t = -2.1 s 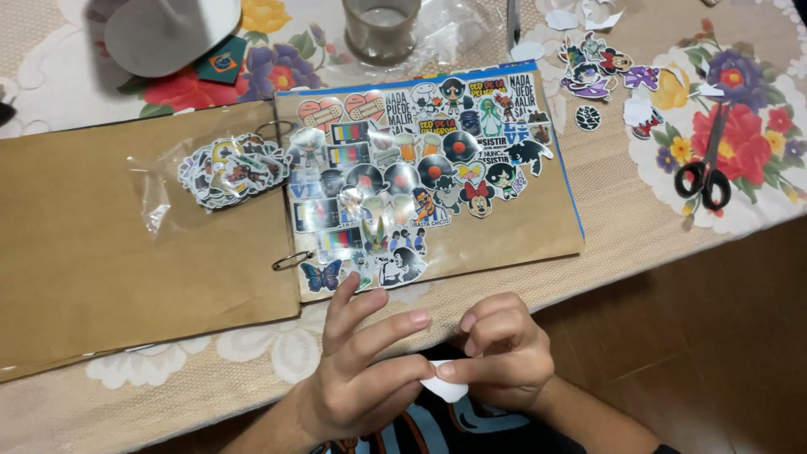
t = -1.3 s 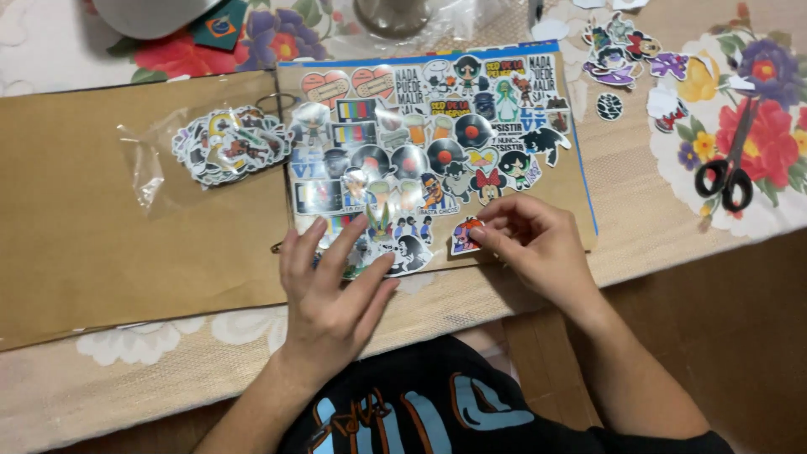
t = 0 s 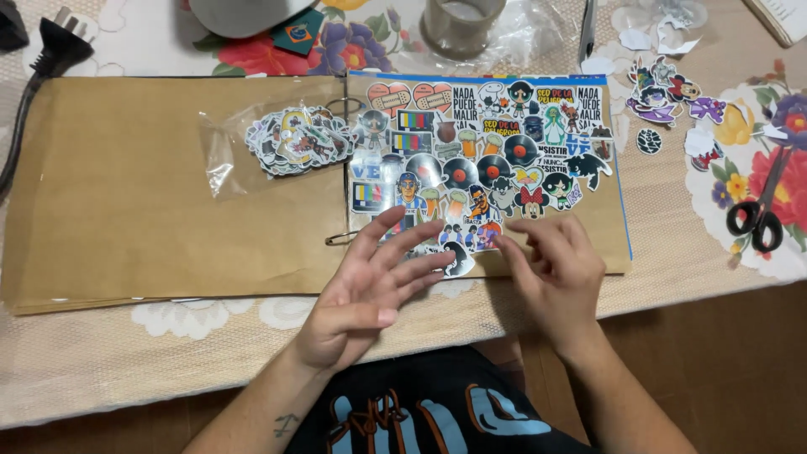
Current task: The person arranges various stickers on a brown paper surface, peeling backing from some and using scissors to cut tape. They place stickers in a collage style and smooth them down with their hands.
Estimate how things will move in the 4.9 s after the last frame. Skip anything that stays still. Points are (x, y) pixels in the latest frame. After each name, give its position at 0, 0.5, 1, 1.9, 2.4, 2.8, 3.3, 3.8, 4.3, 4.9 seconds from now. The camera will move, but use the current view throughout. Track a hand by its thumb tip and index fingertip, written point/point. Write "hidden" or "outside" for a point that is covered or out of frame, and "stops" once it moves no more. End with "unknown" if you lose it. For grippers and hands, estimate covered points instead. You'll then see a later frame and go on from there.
round black-and-white lettering sticker: (648, 141) (648, 141) (648, 141) (656, 141) (516, 344) (511, 348) (516, 355) (513, 319) (520, 223) (515, 222)
left hand: (395, 315)/(404, 209) (410, 344)/(423, 216) (468, 347)/(466, 223) (396, 302)/(397, 258) (493, 333)/(511, 323) (500, 342)/(500, 342) (499, 346)/(509, 350) (503, 323)/(498, 313) (445, 264)/(448, 251) (451, 285)/(453, 227)
right hand: (495, 238)/(508, 227) (485, 309)/(476, 287) (511, 299)/(500, 286) (650, 144)/(687, 114) (525, 362)/(574, 370) (522, 358)/(518, 343) (527, 354)/(521, 346) (525, 324)/(534, 314) (529, 221)/(530, 214) (523, 219)/(544, 209)

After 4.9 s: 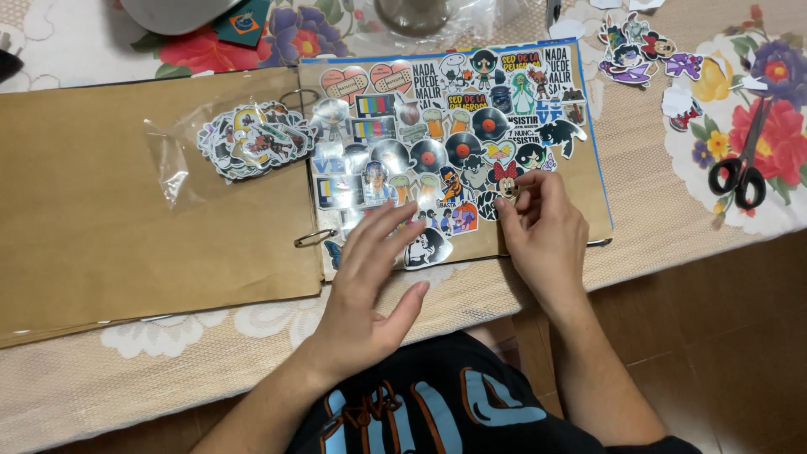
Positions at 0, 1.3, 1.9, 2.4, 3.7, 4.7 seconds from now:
dark-haired cartoon face sticker: hidden (653, 58) (653, 58) (651, 55) (405, 384) (444, 361)
left hand: (423, 280)/(418, 221) (445, 354)/(435, 222) (410, 297)/(420, 259) (389, 285)/(397, 263) (379, 380)/(399, 361) (427, 360)/(430, 343)
right hand: (498, 202)/(519, 190) (498, 259)/(493, 247) (644, 58)/(672, 16) (645, 52)/(665, 18) (432, 369)/(424, 345) (443, 354)/(438, 345)

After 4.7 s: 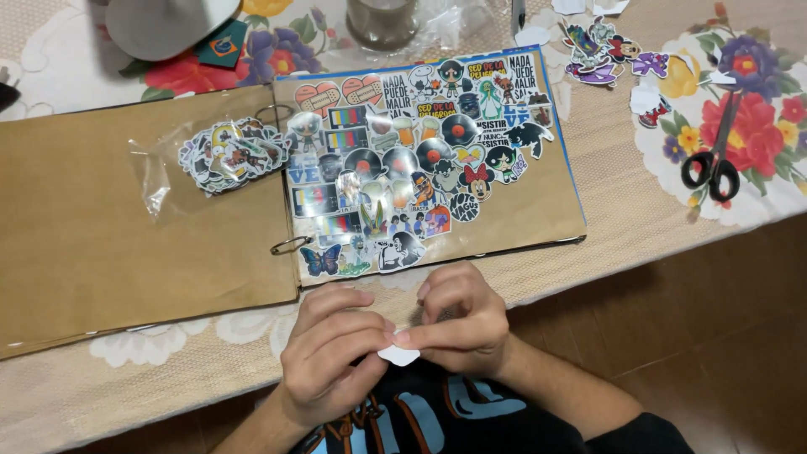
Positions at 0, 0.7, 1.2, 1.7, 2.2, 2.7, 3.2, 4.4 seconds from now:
dark-haired cartoon face sticker: (398, 349) (469, 256) (438, 241) stops
left hand: (387, 351)/(390, 334) (428, 290)/(417, 281) (419, 293)/(414, 260) (424, 300)/(415, 260) (428, 305)/(419, 256) (444, 296)/(429, 213) (434, 230)/(416, 170) (353, 215)/(335, 149)
right hand: (404, 345)/(399, 336) (479, 267)/(483, 257) (452, 240)/(453, 233) (442, 241)/(450, 235) (444, 243)/(459, 224) (465, 211)/(472, 193) (439, 189)/(474, 129) (437, 192)/(474, 116)

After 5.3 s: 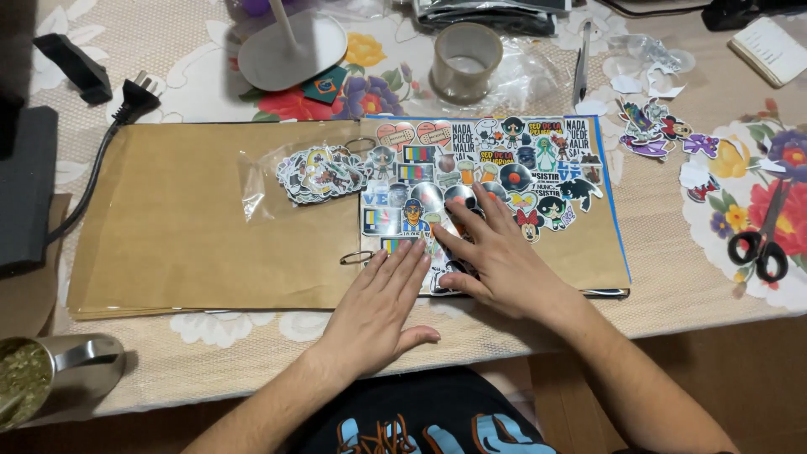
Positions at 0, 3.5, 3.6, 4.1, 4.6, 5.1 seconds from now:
black-handled scissors: (764, 236) (764, 236) (764, 236) (763, 225) (759, 225) (794, 224)
piece of clear tape: hidden (304, 19) (332, 75) (470, 237) (473, 237) (490, 234)
left hand: (444, 340)/(428, 258) (285, 29)/(275, 23) (320, 82)/(301, 61) (455, 245)/(448, 225) (455, 241)/(440, 231) (469, 247)/(452, 213)
right hand: (436, 284)/(432, 228) outside (435, 21)/outside (708, 237)/(727, 221) (746, 243)/(758, 226) (755, 237)/(787, 219)

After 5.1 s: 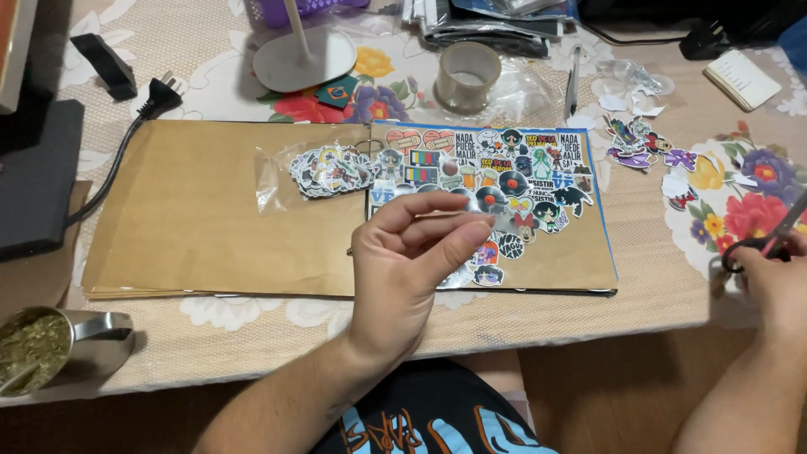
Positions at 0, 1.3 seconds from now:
black-handled scissors: (772, 240) (643, 216)
piece of clear tape: (499, 222) (500, 243)
left hand: (481, 232)/(465, 204) (482, 249)/(467, 242)
right hand: (737, 252)/(765, 236) (533, 248)/(538, 211)

